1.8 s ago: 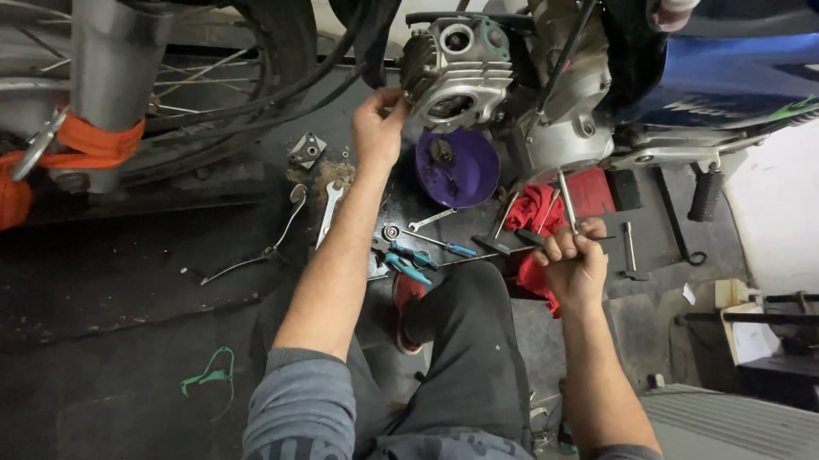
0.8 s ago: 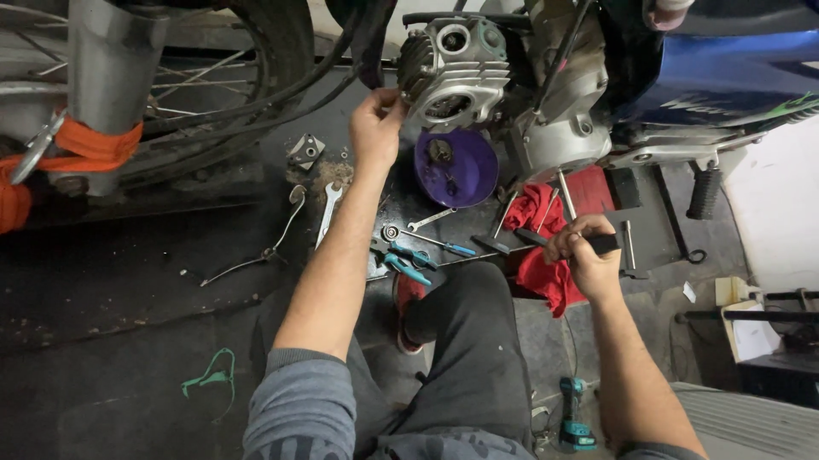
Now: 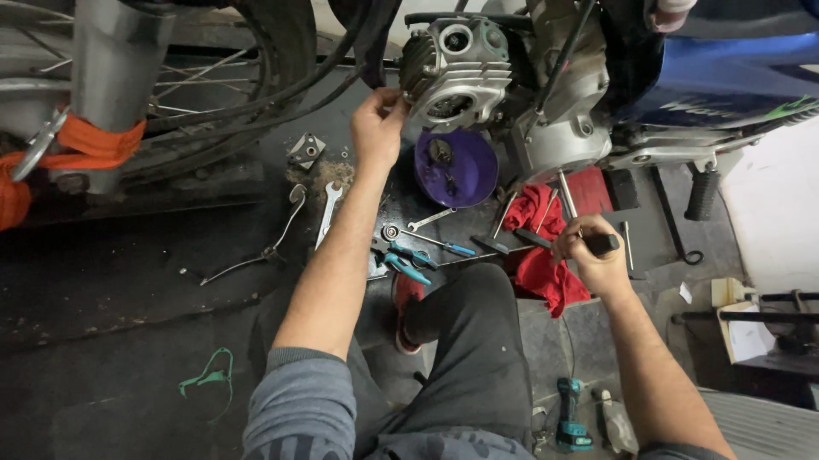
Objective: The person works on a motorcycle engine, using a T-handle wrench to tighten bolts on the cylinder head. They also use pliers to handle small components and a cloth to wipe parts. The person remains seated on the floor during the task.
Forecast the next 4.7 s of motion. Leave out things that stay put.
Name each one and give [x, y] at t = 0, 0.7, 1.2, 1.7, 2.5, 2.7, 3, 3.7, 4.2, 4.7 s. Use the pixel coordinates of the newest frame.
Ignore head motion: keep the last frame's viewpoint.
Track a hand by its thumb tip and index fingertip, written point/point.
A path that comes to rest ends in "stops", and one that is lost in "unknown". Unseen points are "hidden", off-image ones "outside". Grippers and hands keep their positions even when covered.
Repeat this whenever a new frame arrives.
right hand: [571, 239]/[570, 233] [564, 244]/[563, 234] [558, 249]/[556, 233] [558, 250]/[558, 237] [560, 256]/[556, 236] [557, 257]/[557, 239] [559, 251]/[556, 241] [562, 247]/[558, 238] [564, 244]/[560, 234] [570, 242]/[562, 233]

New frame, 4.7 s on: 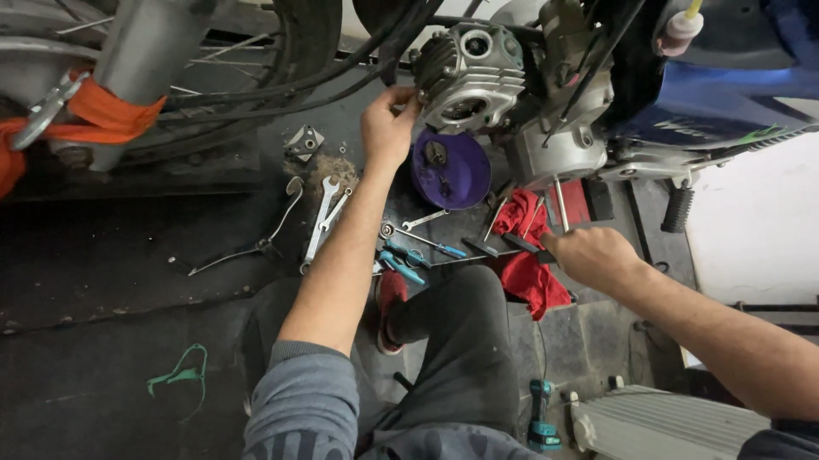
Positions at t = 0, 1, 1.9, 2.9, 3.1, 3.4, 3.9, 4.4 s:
right hand: [564, 247]/[556, 238] [570, 256]/[567, 225] [566, 236]/[561, 238] [559, 239]/[553, 237] [558, 240]/[552, 237] [555, 240]/[550, 237] [549, 242]/[542, 236] [560, 255]/[556, 243]

